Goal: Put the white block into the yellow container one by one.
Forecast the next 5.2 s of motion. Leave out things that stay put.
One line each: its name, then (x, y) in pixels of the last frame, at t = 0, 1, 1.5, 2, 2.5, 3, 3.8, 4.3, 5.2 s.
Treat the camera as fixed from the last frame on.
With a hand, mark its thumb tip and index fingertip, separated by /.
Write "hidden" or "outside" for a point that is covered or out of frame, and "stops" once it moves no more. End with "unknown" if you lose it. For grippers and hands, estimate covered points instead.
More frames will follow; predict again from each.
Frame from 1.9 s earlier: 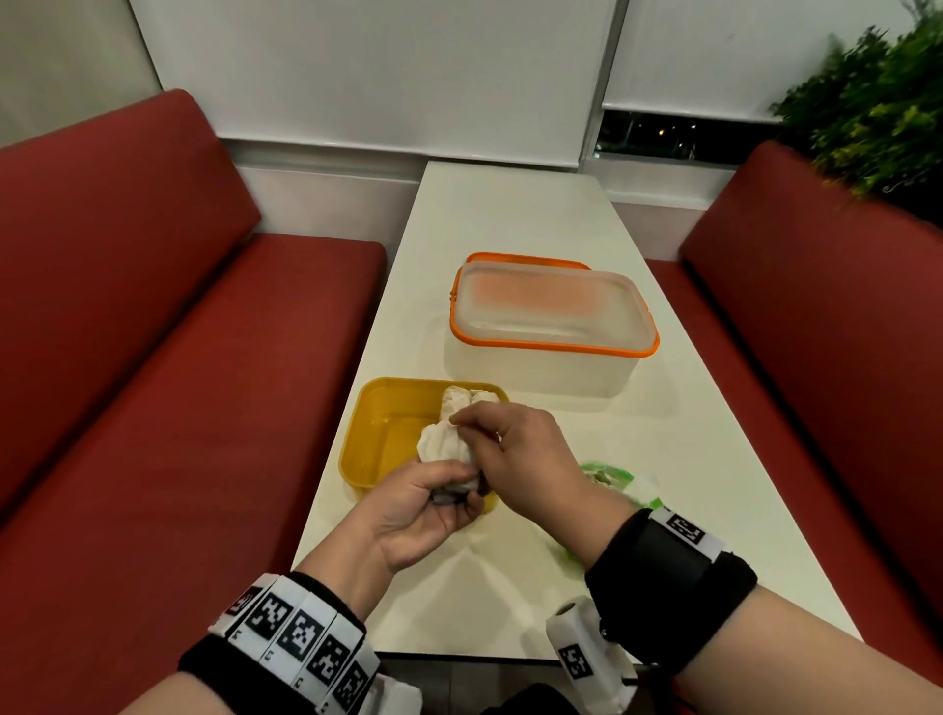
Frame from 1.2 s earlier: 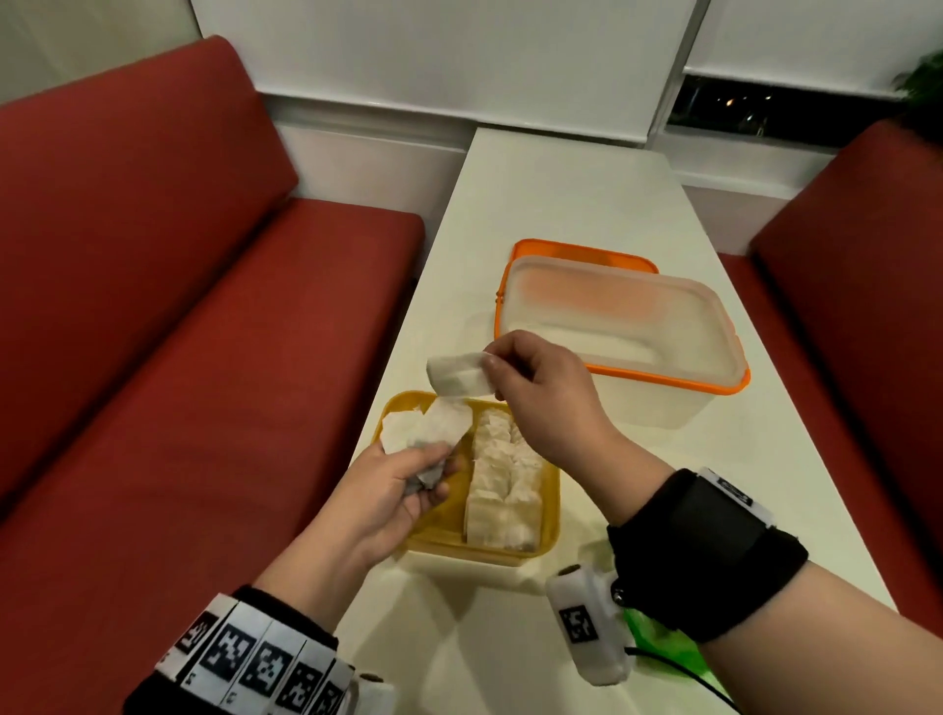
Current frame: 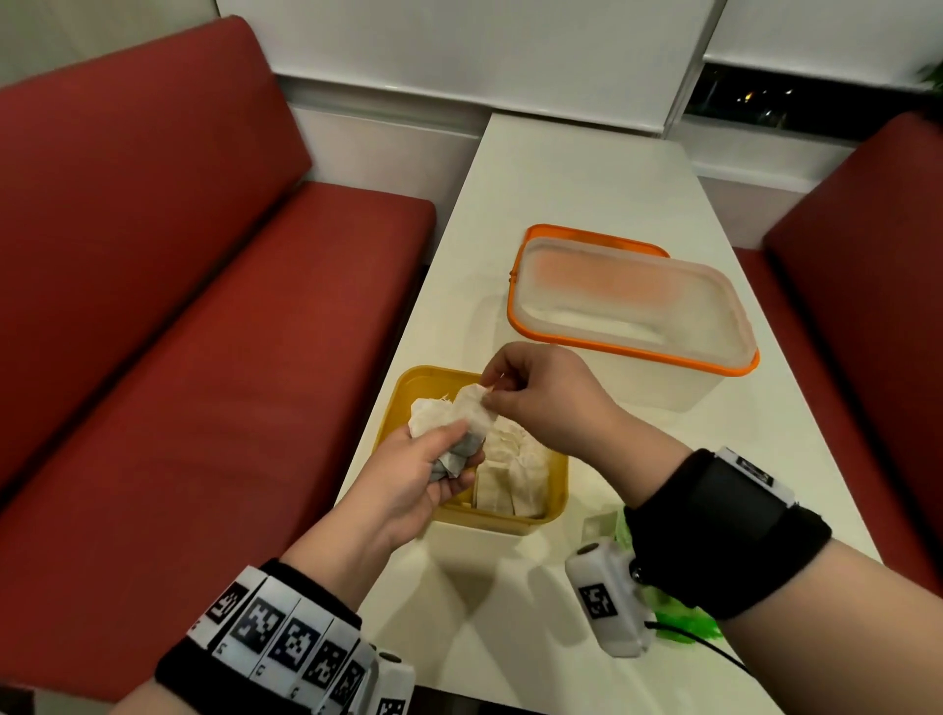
white tea bag: hidden (437, 450) (431, 453) (437, 449) (455, 451) (482, 456) (502, 448) (485, 443) (462, 411)
white tea bag: (430, 420) (417, 418) (413, 418) (417, 416) (440, 421) (460, 428) (446, 428) (450, 429) (405, 420)
left hand: (468, 420)/(474, 418) (450, 412)/(455, 410) (443, 423)/(452, 416) (448, 420)/(455, 415) (465, 445)/(482, 421) (500, 457)/(500, 418) (455, 435)/(475, 413) (473, 430)/(493, 419) (431, 424)/(437, 420)
right hand: (484, 395)/(483, 390) (473, 376)/(463, 379) (494, 418)/(489, 419) (524, 459)/(518, 466) (465, 410)/(467, 386) (474, 435)/(475, 427) (509, 437)/(509, 434) (487, 415)/(480, 415) (469, 378)/(459, 383)

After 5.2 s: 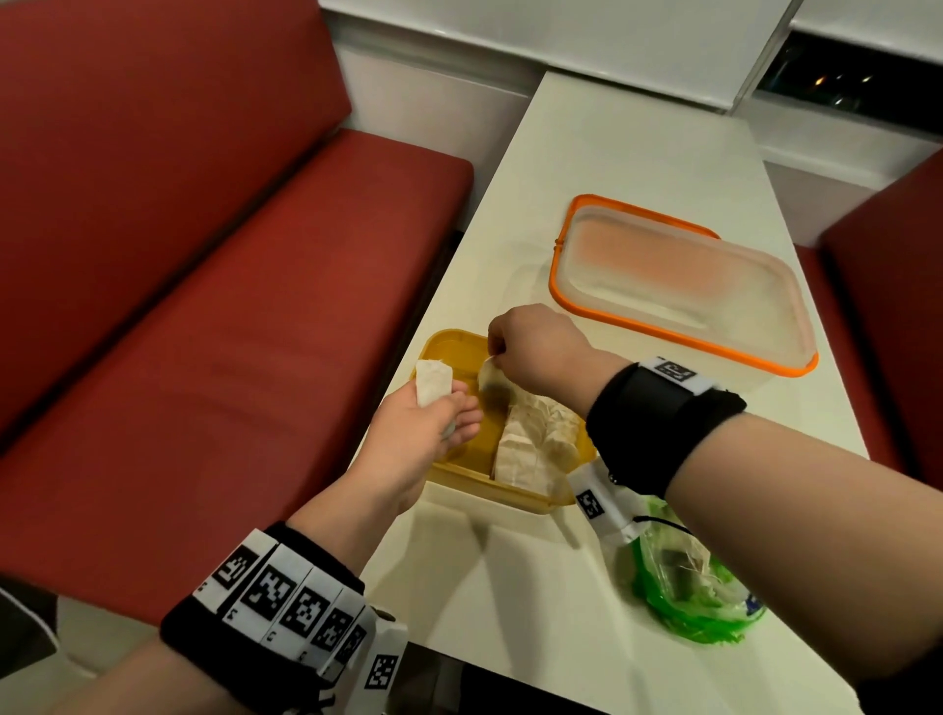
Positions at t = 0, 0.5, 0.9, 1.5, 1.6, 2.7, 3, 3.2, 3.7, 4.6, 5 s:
green plastic bag: (695, 578) (695, 578) (695, 578) (695, 578) (695, 578) (695, 578) (695, 578) (695, 578) (695, 578) (695, 578) (745, 593)
white tea bag: (433, 383) (436, 390) (438, 394) (490, 403) (491, 407) (492, 389) (492, 377) (490, 391) stops
left hand: (460, 390)/(466, 387) (462, 396)/(470, 388) (450, 401)/(470, 387) (513, 412)/(529, 399) (516, 414)/(533, 398) (494, 397)/(507, 387) (464, 401)/(468, 386) (462, 404)/(465, 395) (463, 403)/(468, 397) (525, 414)/(532, 403) (695, 590)/(697, 563)
right hand: (503, 347)/(491, 351) (505, 350)/(493, 355) (514, 343)/(499, 344) (495, 403)/(497, 394) (495, 404)/(494, 382) (503, 362)/(501, 361) (510, 339)/(500, 345) (503, 360)/(494, 366) (514, 350)/(502, 359) (775, 478)/(777, 471) (731, 580)/(726, 525)

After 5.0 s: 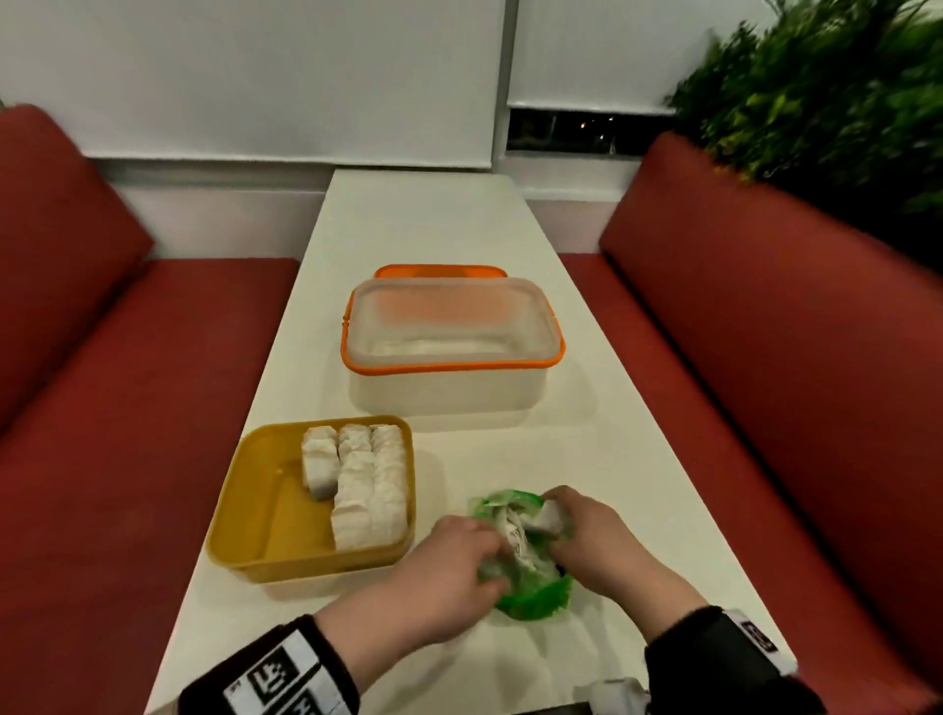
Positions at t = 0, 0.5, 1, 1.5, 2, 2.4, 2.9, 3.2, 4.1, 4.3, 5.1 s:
green plastic bag: (525, 553) (525, 572) (516, 563) (524, 556) (516, 580) (516, 594) (516, 596) (516, 601) (515, 614) stops
white tea bag: hidden hidden hidden hidden hidden (538, 564) (542, 557) (537, 545) (463, 531) (462, 530) (478, 524)
white tea bag: hidden hidden hidden hidden hidden hidden hidden hidden (511, 584) (509, 579) (516, 545)
left hand: (512, 568)/(517, 545) (502, 572)/(498, 535) (493, 588)/(493, 502) (497, 587)/(509, 481) (484, 599)/(499, 520) (513, 635)/(486, 524) (502, 622)/(489, 526) (504, 596)/(491, 526) (474, 527)/(494, 539) (474, 525)/(492, 536) (485, 469)/(529, 504)
right hand: (552, 546)/(542, 502) (566, 570)/(541, 548) (557, 571)/(532, 548) (544, 532)/(539, 529) (552, 552)/(538, 527) (552, 547)/(527, 545) (548, 559)/(537, 555) (555, 526)/(553, 533) (523, 580)/(503, 574) (531, 577)/(520, 574) (518, 530)/(528, 519)

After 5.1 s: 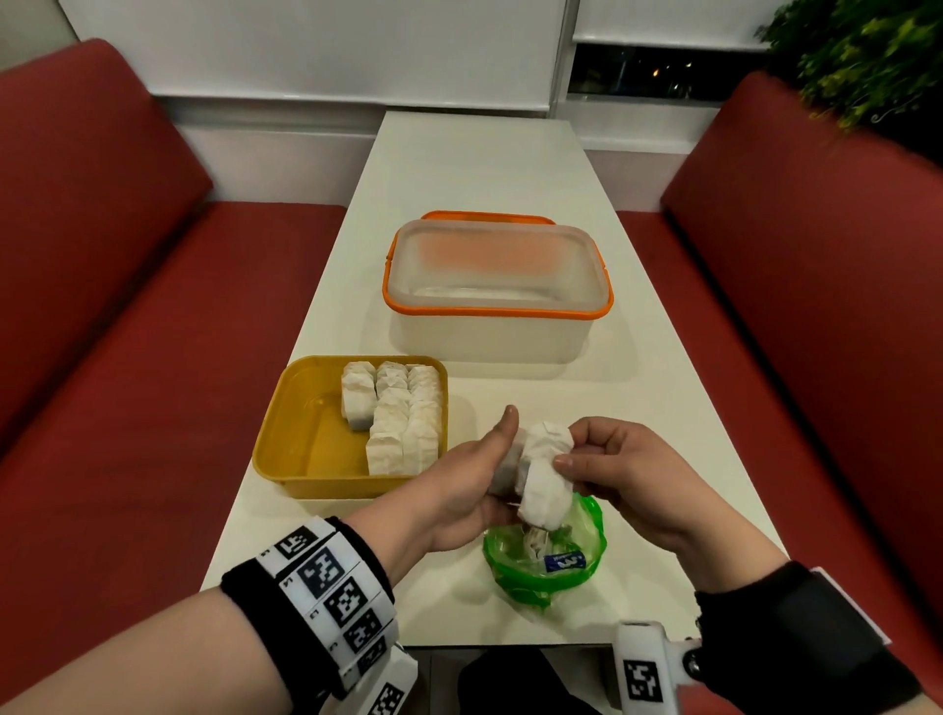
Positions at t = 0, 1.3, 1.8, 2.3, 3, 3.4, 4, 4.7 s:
white tea bag: (508, 464) (493, 474) (494, 479) (493, 474) hidden hidden (343, 449) (259, 454)
white tea bag: (545, 486) (498, 469) (498, 475) (498, 469) hidden hidden (367, 446) (300, 441)
white tea bag: hidden (537, 531) (539, 521) (556, 476) (490, 477) (443, 471) (394, 452) (345, 408)
left hand: (520, 411)/(561, 451) (509, 464)/(522, 452) (505, 471)/(519, 459) (506, 464)/(517, 454) (511, 488)/(525, 467) (450, 465)/(465, 445) (390, 448)/(387, 419) (295, 437)/(292, 419)
right hand: (548, 473)/(559, 462) (557, 524)/(536, 510) (549, 493)/(543, 492) (576, 457)/(567, 454) (499, 453)/(487, 442) (460, 455)/(451, 434) (403, 427)/(392, 415) (350, 392)/(339, 396)

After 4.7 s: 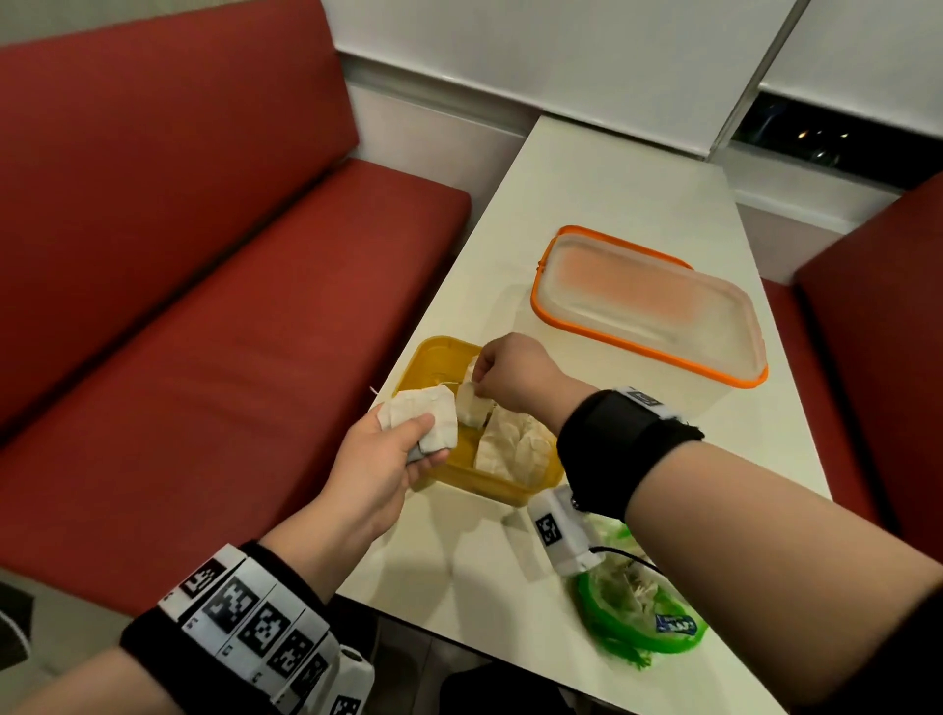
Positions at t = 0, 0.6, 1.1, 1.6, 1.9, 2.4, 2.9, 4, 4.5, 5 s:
white tea bag: (395, 417) (409, 412) (426, 400) (372, 394) (384, 400) (427, 395) (391, 393) (440, 404) (463, 436) (460, 441)
white tea bag: (432, 417) (450, 417) (464, 410) (464, 413) (465, 415) (476, 415) stops
white tea bag: (413, 410) (428, 409) (442, 400) (385, 400) (396, 409) (443, 408) (468, 412) (464, 436) hidden hidden
left hand: (432, 413)/(429, 393) (442, 414)/(444, 399) (454, 405)/(460, 391) (396, 393)/(401, 381) (392, 396)/(404, 382) (446, 397)/(460, 392) (401, 376)/(419, 378) (454, 405)/(468, 396) (391, 432)/(398, 409) (391, 435)/(397, 417)
right hand: (482, 384)/(474, 385) (499, 376)/(479, 376) (478, 387)/(475, 384) (479, 397)/(471, 402) (488, 389)/(477, 394) (444, 387)/(447, 380) (479, 390)/(478, 391) (439, 390)/(442, 386) (466, 416)/(462, 415) (463, 389)/(459, 378)

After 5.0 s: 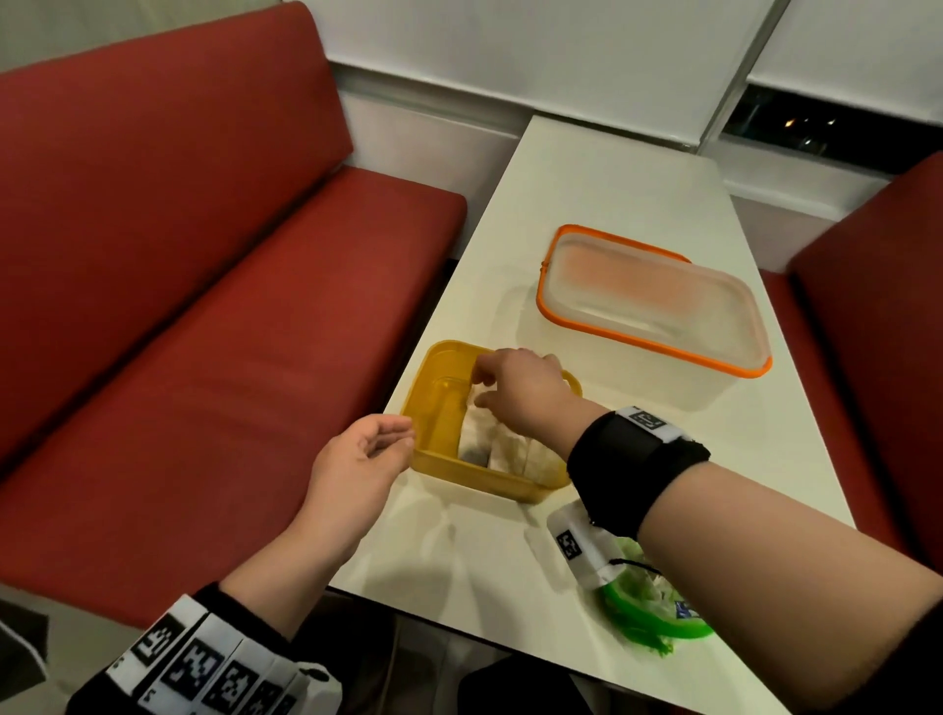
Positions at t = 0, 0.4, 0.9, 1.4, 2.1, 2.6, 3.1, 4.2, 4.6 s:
green plastic bag: (653, 603) (653, 603) (672, 607) (685, 597) stops
white tea bag: hidden (681, 565) (679, 569) (743, 531) (644, 511) (644, 515) (688, 518) (618, 504) (650, 510)
white tea bag: hidden hidden hidden hidden (655, 572) (699, 538) (697, 549) (615, 503) (646, 508)
white tea bag: hidden hidden hidden hidden hidden hidden hidden (676, 560) (721, 538)
left hand: (410, 439)/(416, 421) (509, 443)/(519, 427) (673, 594)/(675, 553) (735, 528)/(736, 531) (634, 505)/(650, 490) (635, 503)/(654, 496) (685, 467)/(719, 513) (634, 495)/(636, 491) (651, 479)/(673, 496)
right hand: (477, 391)/(472, 381) (704, 438)/(700, 436) (678, 581)/(677, 562) (732, 522)/(745, 541) (676, 568)/(641, 543) (714, 534)/(726, 541) (700, 523)/(713, 523) (685, 543)/(688, 546) (725, 516)/(733, 518)

